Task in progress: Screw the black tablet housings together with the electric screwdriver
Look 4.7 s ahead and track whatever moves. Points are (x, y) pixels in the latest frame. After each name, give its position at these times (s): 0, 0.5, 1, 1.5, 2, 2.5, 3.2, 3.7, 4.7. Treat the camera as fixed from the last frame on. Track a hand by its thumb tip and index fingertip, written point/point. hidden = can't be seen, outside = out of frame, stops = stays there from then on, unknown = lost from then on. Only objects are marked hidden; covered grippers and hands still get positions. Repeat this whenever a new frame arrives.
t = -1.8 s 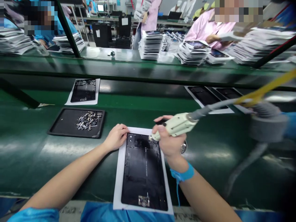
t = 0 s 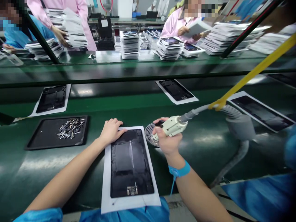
pale green electric screwdriver: (173, 126) (172, 127) (171, 127) (172, 126) (173, 127) (147, 142) (142, 141) (174, 127) (163, 129)
black tablet housing on white sheet: (131, 162) (134, 162) (133, 161) (125, 137) (124, 135) (117, 135) (116, 137) (126, 140) (73, 98)
left hand: (125, 129)/(122, 126) (125, 131)/(124, 131) (126, 128)/(123, 131) (121, 113)/(120, 115) (121, 111)/(120, 114) (122, 112)/(122, 114) (118, 115)/(115, 111) (107, 132)/(107, 135) (135, 104)/(135, 103)
right hand: (155, 127)/(160, 121) (154, 127)/(160, 121) (154, 127)/(159, 121) (154, 127)/(161, 121) (156, 126)/(162, 121) (131, 146)/(134, 135) (128, 145)/(132, 136) (156, 126)/(160, 122) (150, 129)/(152, 124)

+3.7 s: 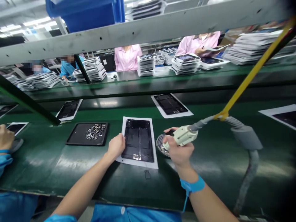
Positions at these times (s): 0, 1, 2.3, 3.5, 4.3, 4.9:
pale green electric screwdriver: (184, 136) (175, 138) (189, 131) (187, 131) (188, 132) (190, 132)
black tablet housing on white sheet: (138, 140) (104, 108) stops
black tablet housing on white sheet: (170, 104) (170, 104) (142, 158) (143, 176) (143, 174) (143, 173)
left hand: (123, 138)/(122, 140) (150, 114)/(150, 114) (132, 184)/(129, 187) (92, 136)/(92, 137) (124, 142)/(126, 143) (129, 153)/(127, 144)
right hand: (166, 134)/(171, 130) (161, 137)/(164, 133) (172, 130)/(176, 127) (171, 131)/(174, 129) stops

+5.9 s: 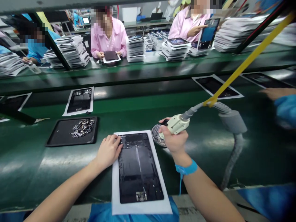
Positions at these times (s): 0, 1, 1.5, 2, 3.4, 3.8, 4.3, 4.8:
pale green electric screwdriver: (177, 124) (180, 124) (125, 124) (125, 123) (182, 124) (182, 124) (159, 142) (150, 147)
black tablet housing on white sheet: (139, 166) (139, 167) (139, 170) (140, 170) (135, 139) stops
left hand: (120, 144)/(121, 139) (114, 138)/(121, 136) (116, 138)/(123, 137) (116, 138)/(122, 138) (131, 114)/(130, 116) stops
right hand: (160, 126)/(164, 122) (159, 124)/(165, 119) (112, 129)/(116, 121) (112, 129)/(117, 123) (164, 123)/(170, 119) (164, 123)/(170, 119) (146, 144)/(145, 136) (136, 152)/(137, 142)

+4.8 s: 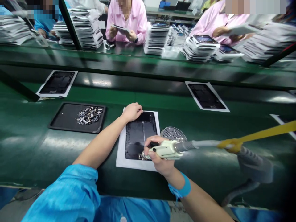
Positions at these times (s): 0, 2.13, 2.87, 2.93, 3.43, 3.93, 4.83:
pale green electric screwdriver: (166, 150) (195, 131) (180, 122) stops
black tablet housing on white sheet: (141, 135) (90, 66) stops
left hand: (141, 111)/(141, 112) outside (139, 135)/(141, 137) stops
right hand: (148, 152)/(150, 142) (179, 128)/(181, 124) (170, 126)/(170, 122) (169, 126)/(169, 121) (168, 126)/(166, 122) (169, 127)/(165, 124) (168, 128)/(165, 125)

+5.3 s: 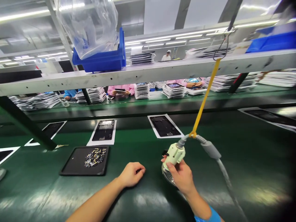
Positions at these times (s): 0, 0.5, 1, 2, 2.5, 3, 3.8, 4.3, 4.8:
pale green electric screwdriver: (175, 155) (172, 152) (171, 153) (171, 148) stops
black tablet housing on white sheet: (164, 126) (164, 126) (164, 126) (164, 126) (164, 126) (164, 126) (153, 123) (149, 126) (146, 129)

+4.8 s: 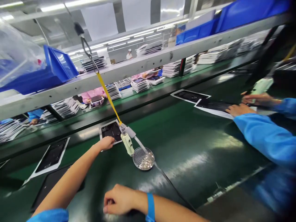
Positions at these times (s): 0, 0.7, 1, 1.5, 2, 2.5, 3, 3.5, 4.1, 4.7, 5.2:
pale green electric screwdriver: (127, 142) (127, 142) (127, 142) (127, 142) (127, 142) (127, 142) (127, 142) (127, 142) (130, 143) (138, 148) (139, 148)
black tablet housing on white sheet: (111, 132) (120, 189) (126, 202) (129, 201) (129, 201) (129, 198) (131, 198) (132, 198) (132, 198) stops
left hand: (111, 144)/(113, 145) outside outside (72, 186)/(75, 186) (75, 176)/(78, 174) (106, 169)/(110, 168) (107, 171)/(110, 174) (112, 174)/(111, 170) (109, 166)/(111, 168) stops
right hand: (104, 215)/(105, 209) outside (140, 212)/(141, 212) (146, 193)/(148, 194) (147, 190)/(148, 192) (148, 188)/(149, 191) (149, 190)/(150, 192) (148, 184)/(149, 188) (126, 144)/(128, 140) (133, 150)/(135, 145) (134, 150)/(136, 144)

